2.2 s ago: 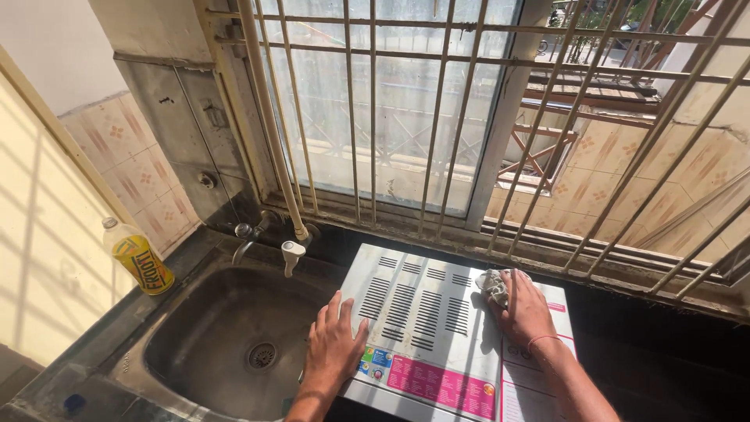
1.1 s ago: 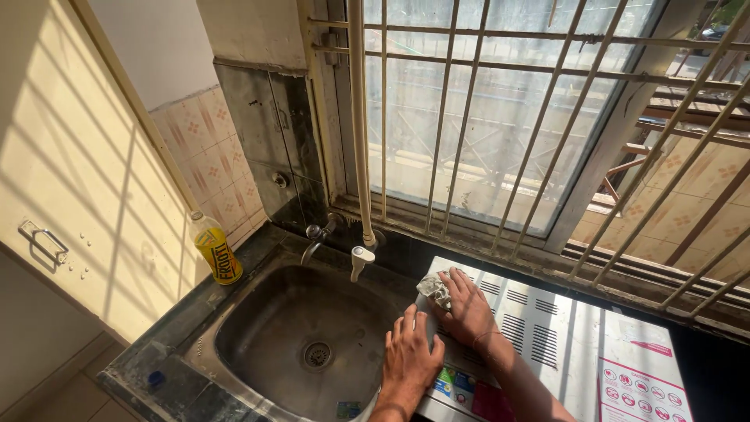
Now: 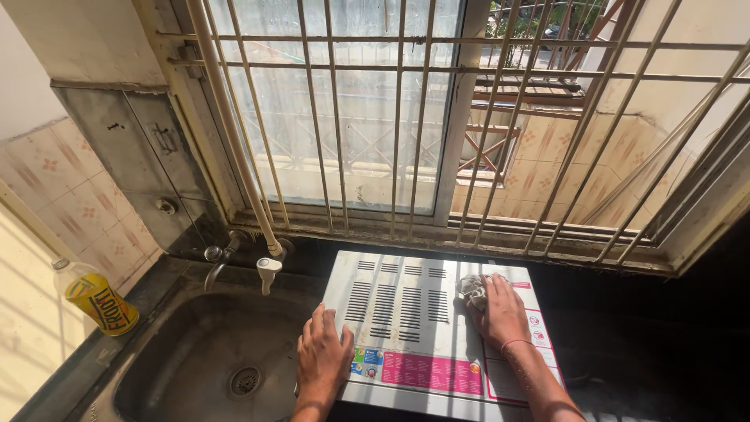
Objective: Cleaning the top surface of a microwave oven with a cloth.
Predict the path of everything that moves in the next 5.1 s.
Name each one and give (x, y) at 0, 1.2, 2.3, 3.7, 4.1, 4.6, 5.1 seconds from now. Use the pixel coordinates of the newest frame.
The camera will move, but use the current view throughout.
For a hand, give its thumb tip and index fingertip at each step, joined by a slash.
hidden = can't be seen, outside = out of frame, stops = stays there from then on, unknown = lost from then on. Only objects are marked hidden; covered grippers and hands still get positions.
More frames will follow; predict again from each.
crumpled grey-white cloth: (472, 292) (352, 304) (379, 345) (425, 276) (446, 346) (450, 363) (444, 305)
left hand: (346, 327)/(332, 314) (340, 335)/(321, 314) (369, 391)/(365, 325) (419, 287)/(419, 262) (451, 362)/(436, 336) (451, 374)/(453, 341) (456, 319)/(456, 292)
right hand: (468, 302)/(485, 275) (350, 315)/(363, 283) (373, 328)/(393, 315) (458, 344)/(473, 317) (462, 351)/(469, 317) (466, 355)/(471, 321) (471, 351)/(475, 320)

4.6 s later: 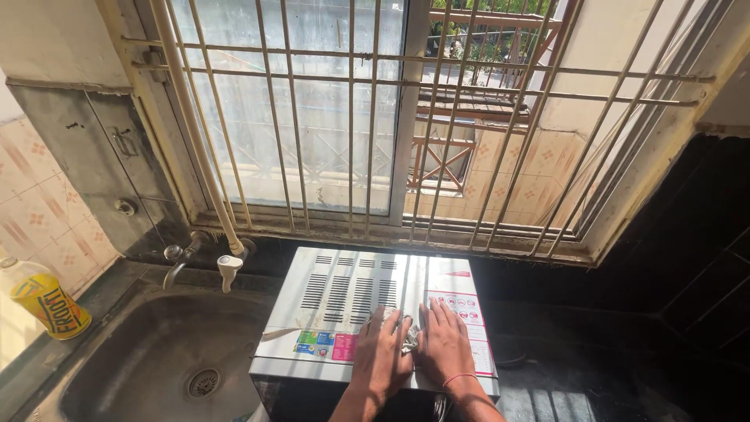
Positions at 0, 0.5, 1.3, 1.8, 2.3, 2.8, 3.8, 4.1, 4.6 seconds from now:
crumpled grey-white cloth: (405, 336) (402, 291) (413, 260) (396, 337) (393, 348) (401, 288) (369, 326) (347, 347) (374, 294)
left hand: (406, 346)/(409, 318) (413, 303)/(413, 279) (418, 275)/(420, 252) (400, 350)/(398, 325) (390, 363)/(392, 336) (399, 298)/(402, 278) (367, 334)/(367, 311) (344, 364)/(346, 335) (371, 305)/(374, 287)
right hand: (421, 333)/(426, 304) (425, 329)/(429, 303) (431, 325)/(431, 300) (424, 332)/(427, 303) (426, 332)/(430, 309) (429, 326)/(431, 303) (427, 329)/(425, 312) (433, 326)/(452, 307) (433, 326)/(454, 309)

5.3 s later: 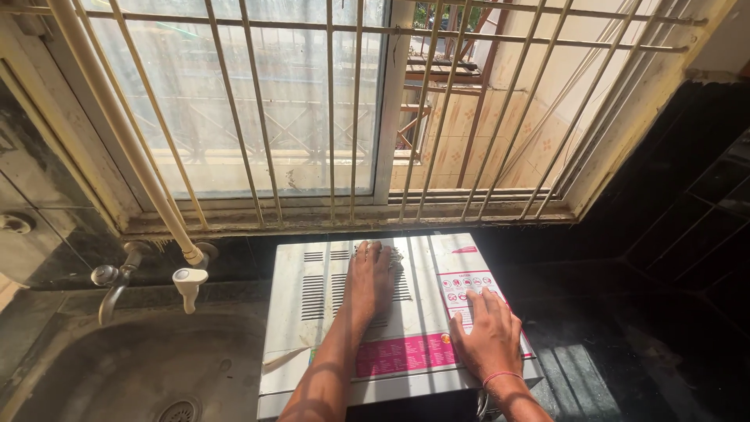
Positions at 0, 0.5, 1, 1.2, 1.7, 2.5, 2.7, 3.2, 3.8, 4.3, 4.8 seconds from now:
crumpled grey-white cloth: (384, 256) (410, 336) (357, 349) (352, 324) (341, 269) (361, 306) (365, 339) (327, 326) (312, 254) (335, 264) (436, 331)
left hand: (394, 268)/(388, 247) (416, 349)/(406, 323) (362, 372)/(357, 334) (352, 343)/(348, 311) (343, 283)/(340, 258) (365, 326)/(360, 294) (364, 361)/(359, 324) (330, 346)/(329, 310) (320, 266)/(315, 243) (340, 282)/(337, 253) (446, 358)/(439, 319)
right hand: (457, 315)/(473, 292) (463, 315)/(475, 295) (462, 315)/(473, 295) (456, 322)/(460, 300) (452, 323)/(457, 303) (455, 319)/(459, 301) (458, 320)/(460, 301) (458, 319)/(459, 303) (456, 321)/(457, 305) (458, 321)/(457, 306) (462, 320)/(463, 303)

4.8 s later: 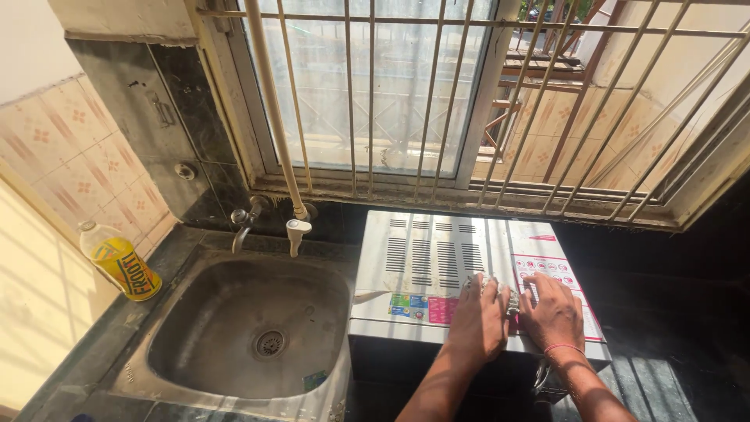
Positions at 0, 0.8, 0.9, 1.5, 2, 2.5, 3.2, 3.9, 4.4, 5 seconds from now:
crumpled grey-white cloth: (499, 295) (394, 248) (387, 237) (416, 225) (498, 289) (430, 307) (383, 228) (505, 267) (426, 278) (425, 232)
left hand: (505, 319)/(503, 286) (395, 263)/(397, 237) (389, 253)/(391, 228) (421, 239)/(420, 215) (502, 303)/(494, 270) (436, 331)/(430, 292) (390, 244)/(388, 219) (512, 285)/(508, 260) (429, 297)/(429, 266) (429, 247)/(426, 223)

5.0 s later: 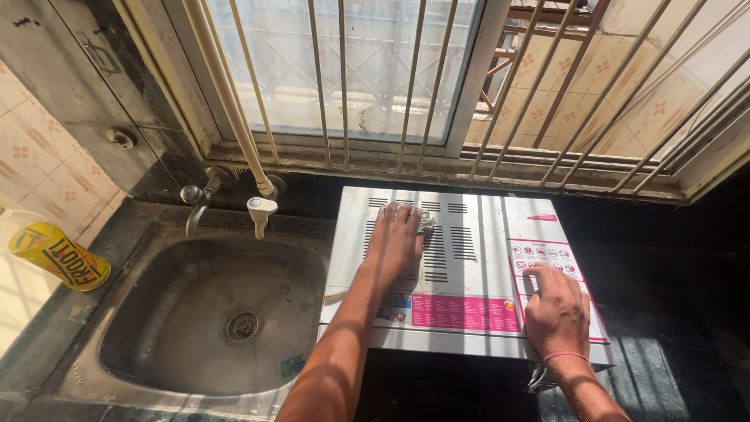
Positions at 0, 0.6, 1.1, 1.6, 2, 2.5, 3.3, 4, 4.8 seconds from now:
crumpled grey-white cloth: (416, 219) (502, 277) (412, 290) (471, 235) (485, 242) (446, 306) (475, 243) (434, 288) (505, 287)
left hand: (420, 236)/(417, 209) (505, 301)/(502, 264) (428, 314)/(418, 274) (476, 253)/(469, 220) (492, 260)/(488, 228) (456, 332)/(445, 289) (479, 259)/(476, 226) (446, 303)/(439, 273) (515, 317)/(514, 280)

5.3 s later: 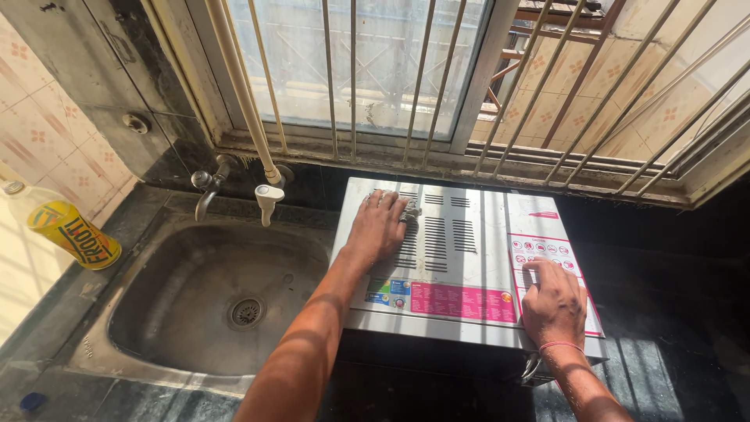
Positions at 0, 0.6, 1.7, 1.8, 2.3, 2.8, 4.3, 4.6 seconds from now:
crumpled grey-white cloth: (401, 212) (371, 267) (485, 283) (496, 285) (511, 275) (512, 275) (471, 269) (500, 255)
left hand: (402, 224)/(403, 198) (374, 283)/(375, 247) (531, 296)/(514, 228) (510, 279)/(495, 229) (376, 237)/(367, 208) (377, 230)/(367, 205) (371, 231)/(369, 209) (370, 230)/(368, 208)
right hand: (538, 288)/(529, 267) (537, 286)/(529, 266) (508, 288)/(512, 252) (509, 283)/(506, 253) (528, 283)/(509, 256) (513, 279)/(520, 265) (467, 286)/(475, 241) (487, 266)/(504, 231)

